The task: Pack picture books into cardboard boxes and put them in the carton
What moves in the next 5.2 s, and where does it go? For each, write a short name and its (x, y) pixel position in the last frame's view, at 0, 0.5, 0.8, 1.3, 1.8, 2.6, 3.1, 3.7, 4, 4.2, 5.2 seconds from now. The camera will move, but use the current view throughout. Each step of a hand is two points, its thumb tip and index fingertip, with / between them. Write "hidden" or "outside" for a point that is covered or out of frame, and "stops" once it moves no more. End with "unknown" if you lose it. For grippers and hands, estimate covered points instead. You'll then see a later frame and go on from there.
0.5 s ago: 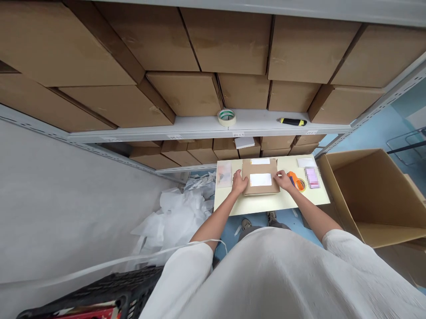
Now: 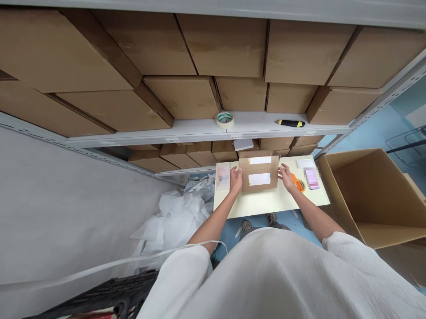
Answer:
pale pink picture book: (223, 175) (223, 175) (223, 175) (223, 175) (223, 175) (223, 176) (224, 176) (220, 174) (211, 159) (240, 154) (257, 177)
left hand: (239, 169)/(237, 167) (238, 175)/(236, 173) (248, 172)/(253, 168) (250, 195)/(253, 182) (247, 193)/(243, 174) (220, 177)/(217, 176) (222, 178)/(216, 177) (219, 177)/(215, 176) (211, 165)/(206, 163) (230, 163)/(227, 160) (231, 169)/(232, 163)
right hand: (281, 167)/(280, 164) (284, 169)/(280, 167) (271, 166)/(267, 165) (269, 188)/(264, 166) (267, 186)/(263, 164) (269, 186)/(264, 163) (270, 186)/(264, 162) (269, 186)/(264, 162) (269, 186)/(263, 162) (268, 186)/(264, 161) (278, 171)/(282, 160)

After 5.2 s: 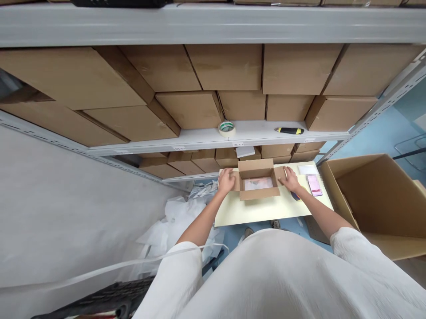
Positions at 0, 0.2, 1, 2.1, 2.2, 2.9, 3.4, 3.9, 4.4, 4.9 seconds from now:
orange and blue tape dispenser: (295, 193) (295, 193) (295, 193) (295, 193) (294, 189) (295, 189) (293, 175) (263, 171) (260, 173) (264, 172)
left hand: (233, 175)/(234, 170) (227, 177)/(228, 172) (244, 196)/(243, 185) (246, 185)/(250, 180) stops
right hand: (279, 178)/(283, 167) (286, 172)/(287, 167) (275, 179)/(276, 165) (284, 176)/(282, 175) (290, 179)/(289, 179) (296, 196)/(295, 193) (299, 177)/(297, 178) (271, 169)/(269, 169) (268, 170)/(269, 168) (271, 180)/(273, 171)

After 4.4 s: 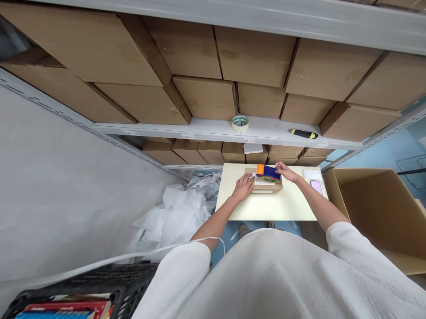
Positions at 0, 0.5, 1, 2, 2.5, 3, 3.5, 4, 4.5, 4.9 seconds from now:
orange and blue tape dispenser: (268, 173) (272, 173) (274, 174) (268, 175) (263, 175) (265, 174) (264, 173) (264, 173) (265, 173) (288, 175)
left hand: (252, 185)/(255, 178) (252, 186)/(255, 178) (261, 167)/(258, 166) (254, 174)/(250, 167) (245, 174)/(239, 168) unknown
right hand: (276, 172)/(277, 169) (278, 182)/(281, 173) (280, 182)/(282, 174) (278, 183)/(278, 174) (274, 184)/(273, 175) (277, 181)/(274, 172) (272, 179)/(272, 171) (272, 180)/(271, 171) (273, 180)/(271, 174) (298, 180)/(296, 175)

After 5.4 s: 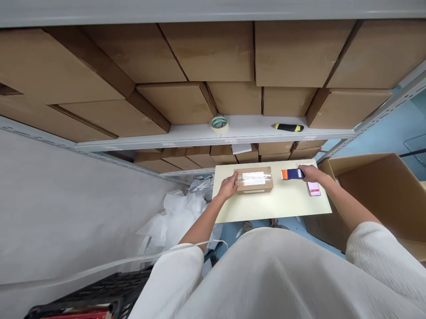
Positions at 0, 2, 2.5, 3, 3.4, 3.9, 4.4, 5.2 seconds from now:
orange and blue tape dispenser: (293, 175) (285, 171) (253, 128) (250, 126) stops
left hand: (237, 184)/(237, 171) (238, 185)/(237, 171) (240, 185)/(237, 172) (239, 186)/(238, 172) (244, 186)/(249, 173) (278, 181)/(285, 176) (292, 179)/(296, 176) (298, 172)/(299, 170)
right hand: (304, 178)/(300, 174) (290, 174)/(290, 176) (259, 137)/(257, 128) (257, 134)/(255, 121) (286, 185)/(283, 179) (311, 179)/(309, 176) (299, 170)/(300, 168) (306, 165)/(304, 165)

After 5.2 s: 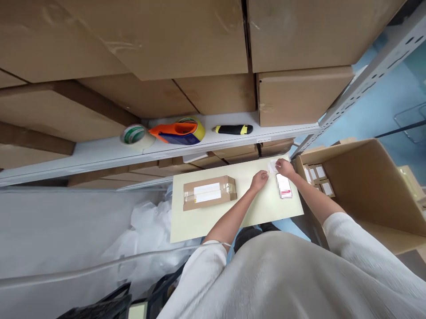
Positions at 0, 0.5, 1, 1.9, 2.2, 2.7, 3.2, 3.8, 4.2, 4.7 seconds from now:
white adhesive label: (273, 167) (274, 165) (274, 167) (267, 164) (255, 159) (255, 168) (214, 185) (201, 196) (203, 198) (205, 196)
white label backing sheet: (273, 168) (276, 166) (276, 166) (283, 162) (282, 161) (279, 167) stops
left hand: (267, 177)/(268, 174) (275, 169)/(272, 164) (272, 170)/(272, 165) (255, 169)/(254, 163) (246, 166)/(245, 159) (245, 171)/(241, 163) (205, 186)/(203, 176) (194, 197)/(193, 189) (196, 199)/(196, 192) (198, 199)/(198, 191)
right hand: (277, 166)/(276, 166) (278, 165)/(277, 165) (279, 165)/(277, 165) (295, 166)/(290, 163) (296, 167)/(292, 163) (265, 175)/(265, 168) (229, 184)/(231, 183) (215, 188)/(218, 181) (219, 190)/(220, 183) (220, 190)/(219, 184)

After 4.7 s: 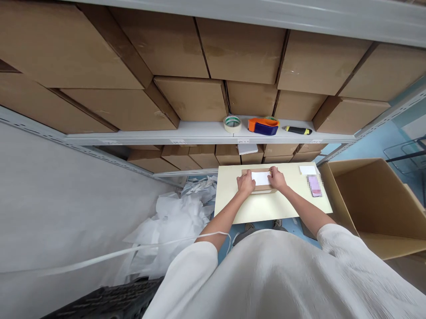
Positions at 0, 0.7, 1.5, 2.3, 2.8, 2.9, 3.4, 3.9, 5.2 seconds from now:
small cardboard box: (260, 181) (260, 181) (264, 179) (320, 170) (382, 185) (386, 192) (378, 202) (359, 196) (348, 203)
white adhesive label: (261, 178) (261, 178) (265, 179) (322, 170) (384, 186) (388, 192) (380, 202) (361, 196) (349, 202)
left hand: (252, 181)/(252, 175) (255, 186)/(257, 175) (260, 193)/(255, 175) (311, 183)/(311, 165) (362, 187)/(365, 172) (366, 192)/(371, 178) (363, 196)/(370, 188) (349, 194)/(354, 186) (344, 200)/(344, 193)
right hand: (270, 176)/(269, 171) (262, 187)/(264, 175) (271, 190)/(278, 177) (329, 185)/(336, 171) (384, 203)/(402, 193) (389, 210)/(405, 201) (373, 212)/(399, 212) (360, 206)/(378, 203) (353, 208)/(366, 211)

